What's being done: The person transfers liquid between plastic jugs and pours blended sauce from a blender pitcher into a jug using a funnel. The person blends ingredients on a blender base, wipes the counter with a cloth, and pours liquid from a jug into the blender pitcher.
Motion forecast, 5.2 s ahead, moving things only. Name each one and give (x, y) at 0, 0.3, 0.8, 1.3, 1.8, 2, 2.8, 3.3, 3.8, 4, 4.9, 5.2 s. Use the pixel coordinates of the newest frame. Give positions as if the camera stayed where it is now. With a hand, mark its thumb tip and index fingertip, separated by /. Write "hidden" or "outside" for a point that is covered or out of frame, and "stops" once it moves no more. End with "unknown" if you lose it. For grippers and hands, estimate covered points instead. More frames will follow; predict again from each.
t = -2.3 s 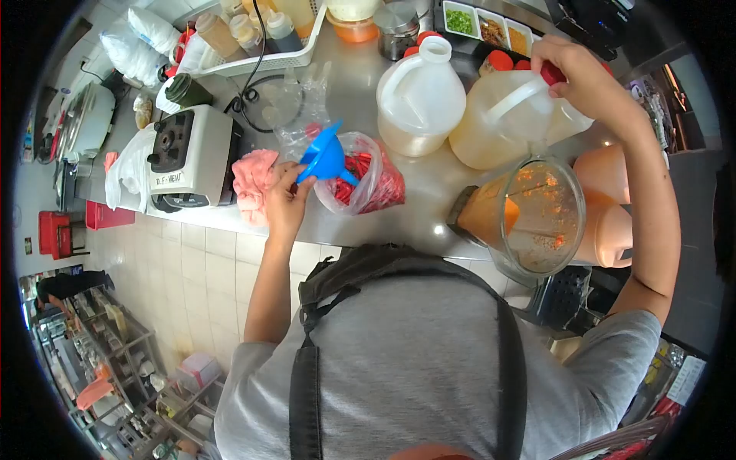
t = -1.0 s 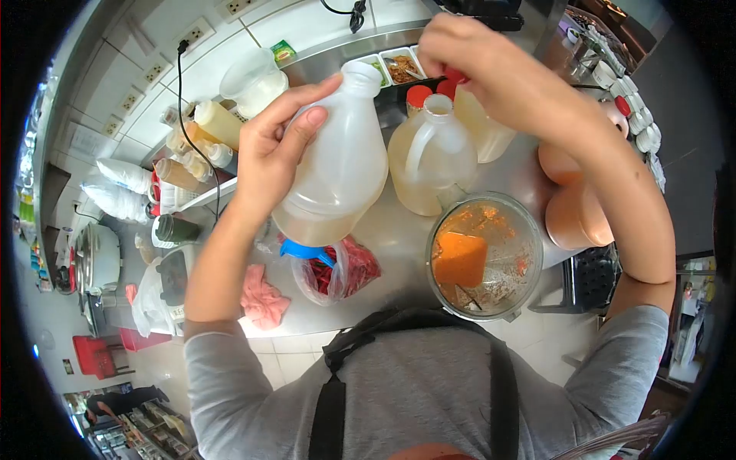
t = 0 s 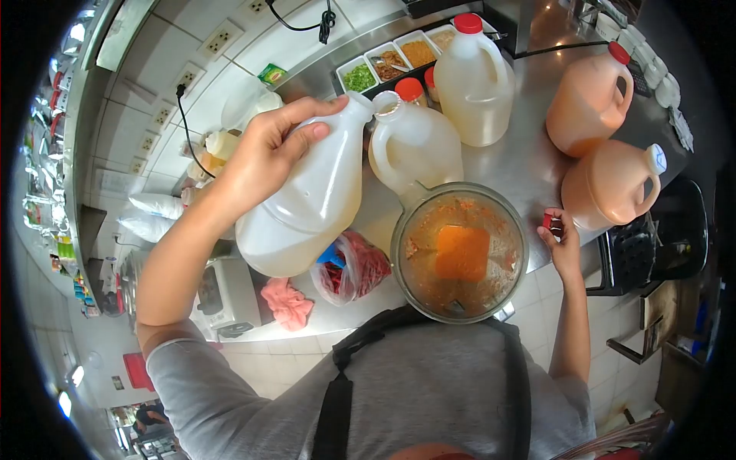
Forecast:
uncapped translucent jug, partly filled: (305, 193) (304, 190) (302, 189) (302, 190) (300, 192) (297, 193) (295, 196) (299, 193) (328, 183) (327, 183) (337, 183) (329, 182)
translucent jug of pale yellow liquid: (474, 86) (474, 86) (474, 86) (474, 86) (474, 86) (474, 86) (474, 86) (474, 86) (474, 86) (474, 86) (469, 89) (483, 112)
red jug cap: (553, 223) (553, 228) (551, 229) (552, 229) (551, 228) (551, 227) (550, 227) (548, 225) (397, 97) (387, 104) (395, 98) (395, 98)
red jug cap: (467, 23) (467, 23) (467, 23) (467, 23) (467, 23) (467, 23) (467, 23) (467, 23) (467, 23) (467, 23) (473, 25) (495, 49)
left hand: (327, 125)/(345, 105) (331, 123)/(349, 105) (335, 118)/(354, 100) (339, 116)/(357, 99) (337, 116)/(357, 99) (335, 117)/(353, 100) (333, 119)/(352, 101) (337, 118)/(356, 99) (307, 128)/(311, 101) (292, 146)/(291, 126) (305, 180)/(294, 168) (370, 197)/(354, 163)
right hand: (540, 228)/(547, 212) (541, 233)/(548, 217) (540, 234)/(547, 219) (541, 232)/(548, 218) (541, 232)/(548, 218) (541, 231)/(548, 217) (540, 231)/(548, 216) (541, 229)/(547, 214) (412, 106)/(385, 87) (398, 107)/(374, 102) (493, 72)/(500, 60) (504, 105)/(513, 96)

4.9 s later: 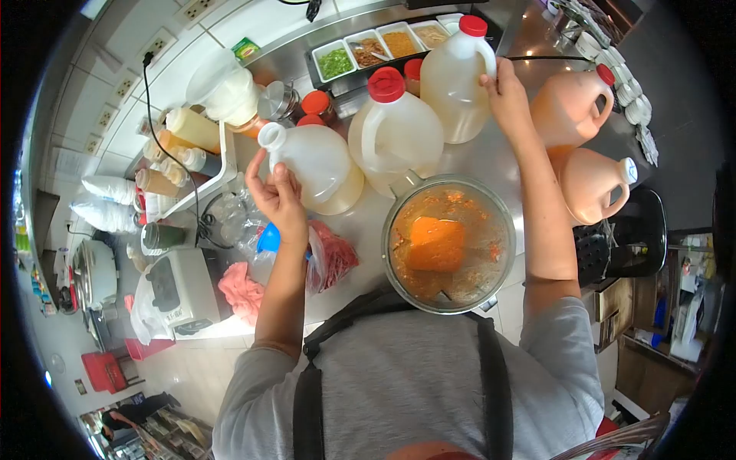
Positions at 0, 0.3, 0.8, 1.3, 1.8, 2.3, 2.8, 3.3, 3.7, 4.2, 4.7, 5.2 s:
uncapped translucent jug, partly filled: (315, 168) (306, 166) (306, 166) (306, 166) (306, 166) (306, 166) (306, 166) (306, 166) (306, 166) (281, 168) (288, 167) (306, 163)
translucent jug of pale yellow liquid: (396, 136) (396, 136) (425, 111) (475, 93) stops
translucent jug of pale yellow liquid: (457, 85) (469, 109) (513, 175) (479, 144) (392, 135) stops
red jug cap: (386, 84) (386, 84) (421, 52) (490, 22) stops
red jug cap: (473, 25) (494, 52) (561, 144) (509, 109) (386, 73) (378, 76) (373, 87) (374, 79) (366, 77) (435, 99) (490, 124) (504, 209)
left hand: (282, 163)/(270, 149) (353, 184)/(342, 147) (407, 145)/(396, 99) (413, 78)/(416, 50) (283, 171)/(261, 157) (286, 169)/(274, 149) (280, 166)/(272, 148) (279, 165)/(271, 145) (276, 160)/(269, 140) (244, 117)/(244, 86) (300, 88)/(317, 64) (338, 88)/(350, 74)
right hand: (484, 73)/(492, 62) (494, 106)/(503, 98) (561, 169)/(562, 155) (519, 133)/(514, 123) (382, 86)/(408, 59) (369, 88)/(381, 64) (377, 93)/(361, 80) (376, 86)/(359, 75) (351, 91)/(387, 80) (383, 82)/(367, 77) (488, 140)/(493, 109) (494, 216)/(507, 198)

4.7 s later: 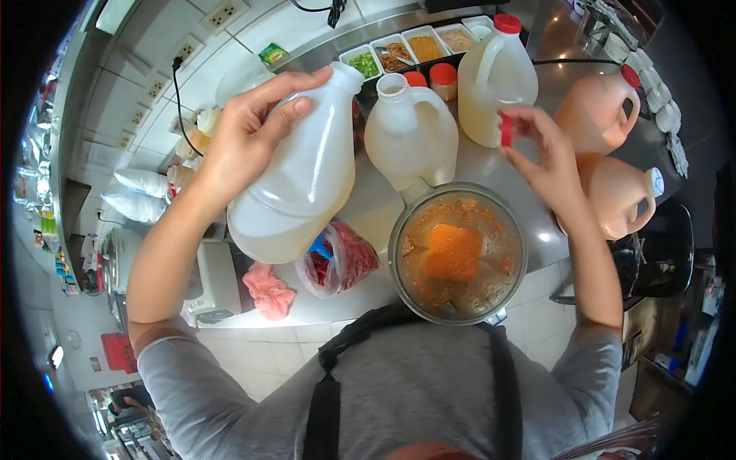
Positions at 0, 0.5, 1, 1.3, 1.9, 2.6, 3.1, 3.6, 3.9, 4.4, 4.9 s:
blue plastic funnel: (319, 246) (319, 246) (319, 246) (319, 246) (319, 246) (319, 246) (319, 246) (319, 246) (319, 246) (319, 246) (210, 202)
uncapped translucent jug, partly filled: (296, 172) (313, 169) (309, 173) (308, 172) (306, 173) (302, 176) (324, 172) (323, 175) (325, 183) (312, 196) (312, 196)
red jug cap: (506, 130) (526, 220) (520, 225) (520, 225) (520, 225) (520, 224) (519, 200) (397, 80) (406, 75) (398, 75) (398, 75)
clear blender pitcher with orange sauce: (458, 253) (458, 253) (458, 253) (458, 253) (458, 253) (458, 253) (458, 253) (458, 253) (458, 253) (458, 253) (452, 223)
left hand: (306, 98)/(323, 74) (342, 97)/(357, 82) (342, 93)/(359, 79) (348, 90)/(365, 76) (342, 90)/(355, 83) (342, 90)/(358, 78) (339, 94)/(350, 75) (292, 148)/(278, 132) (299, 167)/(287, 154) (273, 220)/(264, 207) (198, 239)/(191, 231)
right hand: (504, 147)/(507, 114) (517, 226)/(530, 208) (514, 229)/(527, 215) (514, 230)/(527, 215) (514, 230)/(527, 215) (514, 230)/(527, 214) (514, 209)/(526, 189) (402, 86)/(378, 68) (392, 96)/(363, 73) (526, 312)/(529, 264) (502, 276)/(519, 255)

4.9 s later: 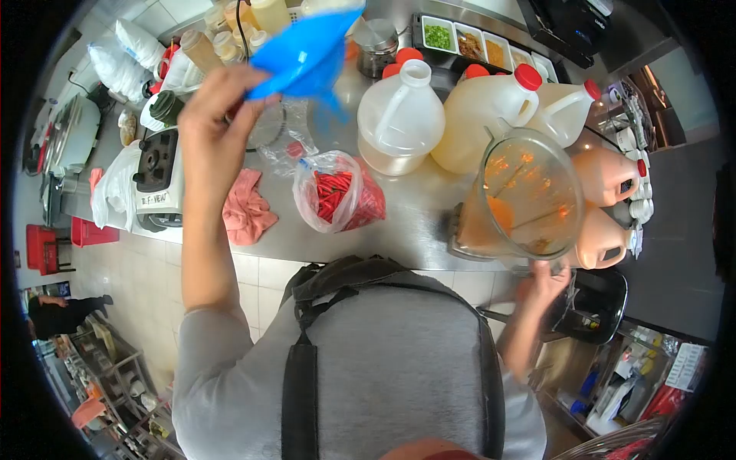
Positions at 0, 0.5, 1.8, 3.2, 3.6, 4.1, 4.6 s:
blue plastic funnel: (308, 60) (429, 50) (446, 71) (431, 65) (426, 60) (480, 53) (503, 122)
clear blender pitcher with orange sauce: (520, 201) (581, 144) (504, 27) (568, 131) (545, 185) (493, 173) (493, 185)
left hand: (266, 94)/(268, 78) (382, 66)/(399, 46) (382, 75)/(387, 46) (374, 35)/(362, 15) (384, 31)/(377, 29) outside (481, 158)/(504, 145)
right hand: (537, 256)/(548, 246) (649, 204)/(666, 191) (593, 49)/(629, 43) (617, 191)/(632, 180) (581, 233)/(590, 238) (523, 209)/(544, 216) (516, 208)/(539, 216)

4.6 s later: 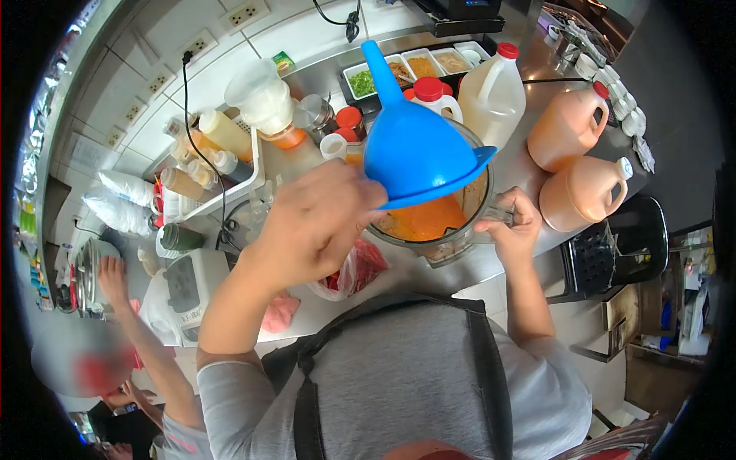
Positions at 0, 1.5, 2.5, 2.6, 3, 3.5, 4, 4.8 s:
blue plastic funnel: (416, 149) (535, 123) (652, 140) (640, 158) (556, 152) (403, 107) (200, 121) (230, 129)
clear blender pitcher with orange sauce: (435, 209) (474, 181) (512, 178) (512, 193) (510, 204) (491, 173) (513, 197) (527, 198)
left hand: (370, 214)/(375, 198) (486, 158)/(477, 119) (590, 171)/(592, 100) (579, 207)/(576, 183) (492, 196)/(495, 181) (336, 116)/(359, 97) (151, 162)/(156, 161) (207, 165)/(205, 167)
right hand: (468, 218)/(496, 213) (521, 228)/(544, 231) (563, 232)/(584, 231) (571, 251)/(584, 234) (557, 217)/(565, 220) (534, 211)/(544, 211) (580, 231)/(566, 213) (580, 200)/(575, 194)

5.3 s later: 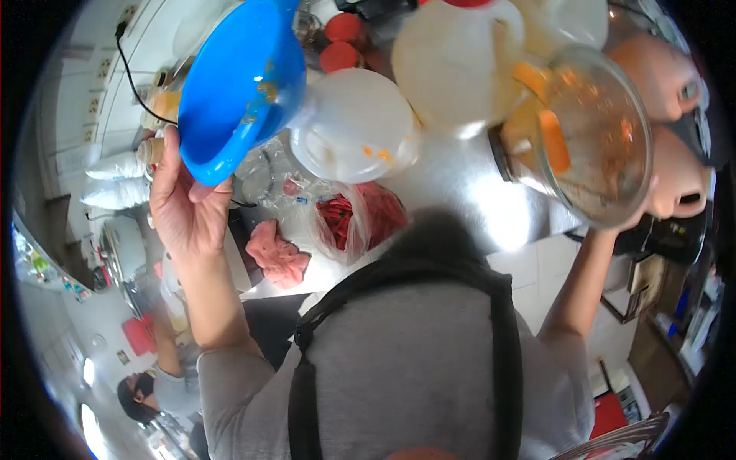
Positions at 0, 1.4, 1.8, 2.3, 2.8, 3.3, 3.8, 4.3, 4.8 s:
blue plastic funnel: (244, 90) (276, 112) (276, 112) (276, 112) (276, 112) (276, 126) (298, 127) stops
clear blender pitcher with orange sauce: (575, 136) (551, 187) (587, 148) (576, 208) (656, 187) (653, 100) outside outside outside
left hand: (156, 141)/(166, 124) (288, 124)/(293, 110) (309, 146)/(313, 132) (313, 155)/(314, 137) (322, 170)/(321, 152) (180, 201)/(172, 145) (206, 229)/(187, 165) (210, 234)/(185, 163) (210, 233)/(182, 158)
right hand: (654, 183)/(643, 159) (650, 189)/(617, 170) (594, 217)/(603, 202) (635, 273)/(626, 256) (705, 284)/(716, 258) unknown

